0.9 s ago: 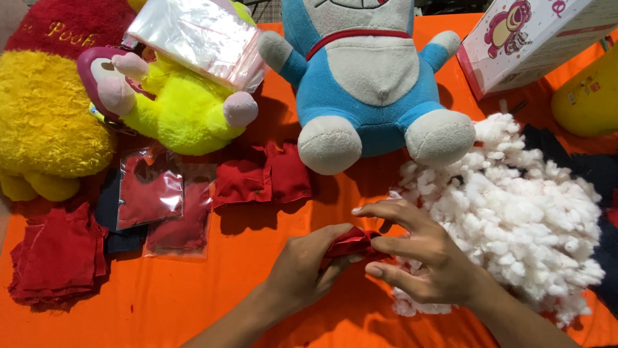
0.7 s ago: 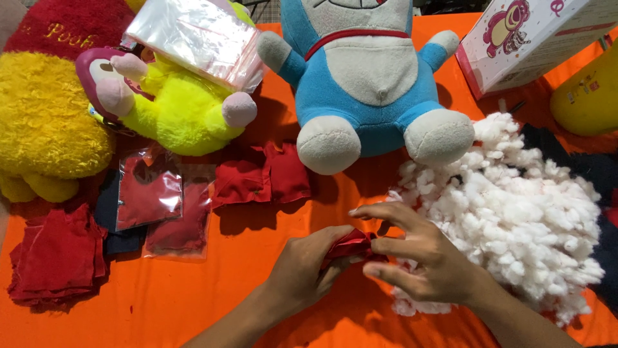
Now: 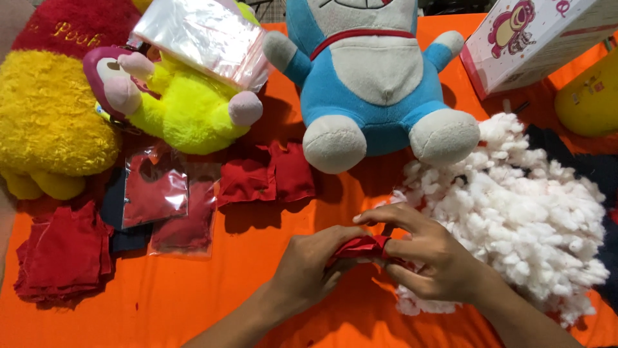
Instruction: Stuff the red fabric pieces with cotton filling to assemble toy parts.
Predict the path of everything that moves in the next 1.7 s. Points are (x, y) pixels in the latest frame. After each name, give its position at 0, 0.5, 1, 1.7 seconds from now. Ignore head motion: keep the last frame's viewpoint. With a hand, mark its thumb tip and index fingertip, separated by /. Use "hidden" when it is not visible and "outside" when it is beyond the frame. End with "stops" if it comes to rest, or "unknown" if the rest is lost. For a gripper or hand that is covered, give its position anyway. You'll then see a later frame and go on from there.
left hand: (359, 256)/(366, 233) (352, 248)/(359, 224) stops
right hand: (378, 260)/(374, 259) (375, 247)/(379, 235) (379, 245)/(377, 235) (398, 252)/(380, 248)

